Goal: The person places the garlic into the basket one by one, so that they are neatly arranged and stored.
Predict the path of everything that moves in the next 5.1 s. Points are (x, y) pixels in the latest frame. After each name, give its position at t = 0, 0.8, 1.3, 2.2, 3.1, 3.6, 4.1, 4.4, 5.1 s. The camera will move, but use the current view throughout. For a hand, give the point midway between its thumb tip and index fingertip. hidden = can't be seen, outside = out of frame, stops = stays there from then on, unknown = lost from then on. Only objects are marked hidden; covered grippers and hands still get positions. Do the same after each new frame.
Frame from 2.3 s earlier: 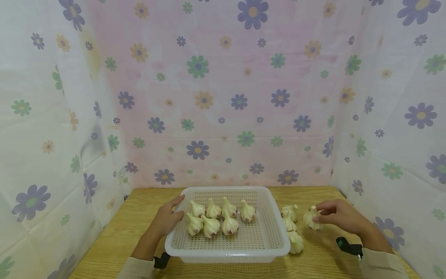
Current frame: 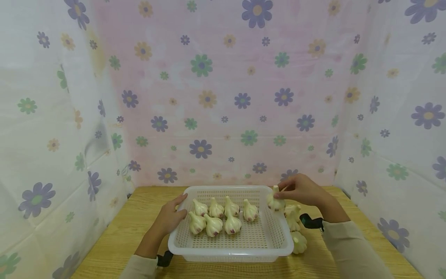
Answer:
white garlic bulb: (275, 201) (254, 212) (249, 220) (250, 225) stops
right hand: (280, 195) (258, 208) (254, 216) (254, 221) (256, 219) (253, 222) (253, 219) (255, 211) (276, 199)

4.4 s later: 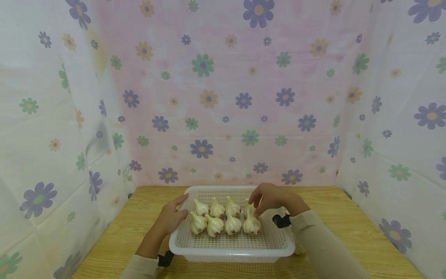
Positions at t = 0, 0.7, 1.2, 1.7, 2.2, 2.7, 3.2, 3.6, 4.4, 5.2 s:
white garlic bulb: (293, 212) (293, 212) (293, 212) (293, 212) (293, 212) (294, 213) (295, 212) (295, 212) (297, 195) (262, 188)
right hand: (256, 211) (277, 199) (296, 194) (304, 197) (303, 207) (301, 211) (300, 212) (300, 211) (305, 193) (267, 190)

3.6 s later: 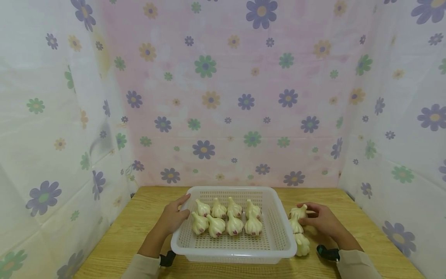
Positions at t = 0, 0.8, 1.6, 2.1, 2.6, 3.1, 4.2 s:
white garlic bulb: (298, 213) (299, 196) (264, 188) (242, 199) (223, 206) (211, 217) (198, 238)
right hand: (303, 213) (308, 195) (269, 190) (247, 198) (232, 209) (220, 219) (206, 239)

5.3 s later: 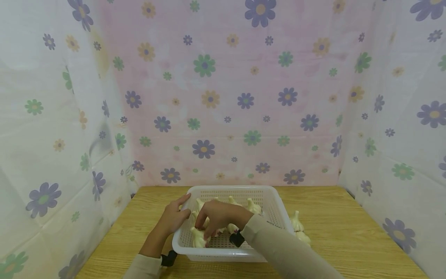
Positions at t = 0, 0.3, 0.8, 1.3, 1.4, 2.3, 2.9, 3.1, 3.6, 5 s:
right hand: (205, 237) (205, 233) (209, 223) (226, 212) (229, 212) (267, 203) (292, 205) (297, 205) (305, 209) (301, 225)

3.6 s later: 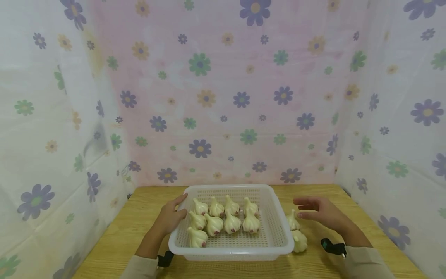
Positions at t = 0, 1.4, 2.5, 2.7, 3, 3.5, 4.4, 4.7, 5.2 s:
white garlic bulb: (293, 222) (292, 221) (296, 218) (298, 215) (298, 211) (298, 205) (279, 195) (272, 194) (259, 193)
right hand: (301, 207) (298, 223) (304, 215) (305, 212) (304, 209) (303, 202) (283, 192) (275, 192) (262, 193)

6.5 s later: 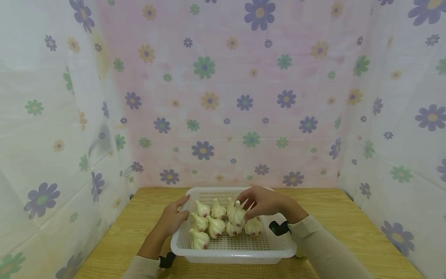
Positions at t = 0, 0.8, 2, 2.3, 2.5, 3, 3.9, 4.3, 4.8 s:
white garlic bulb: (238, 215) (229, 230) (224, 242) (222, 243) (218, 243) stops
right hand: (243, 212) (234, 226) (229, 245) (227, 244) (224, 243) (224, 241) (224, 235) (235, 225) (257, 218)

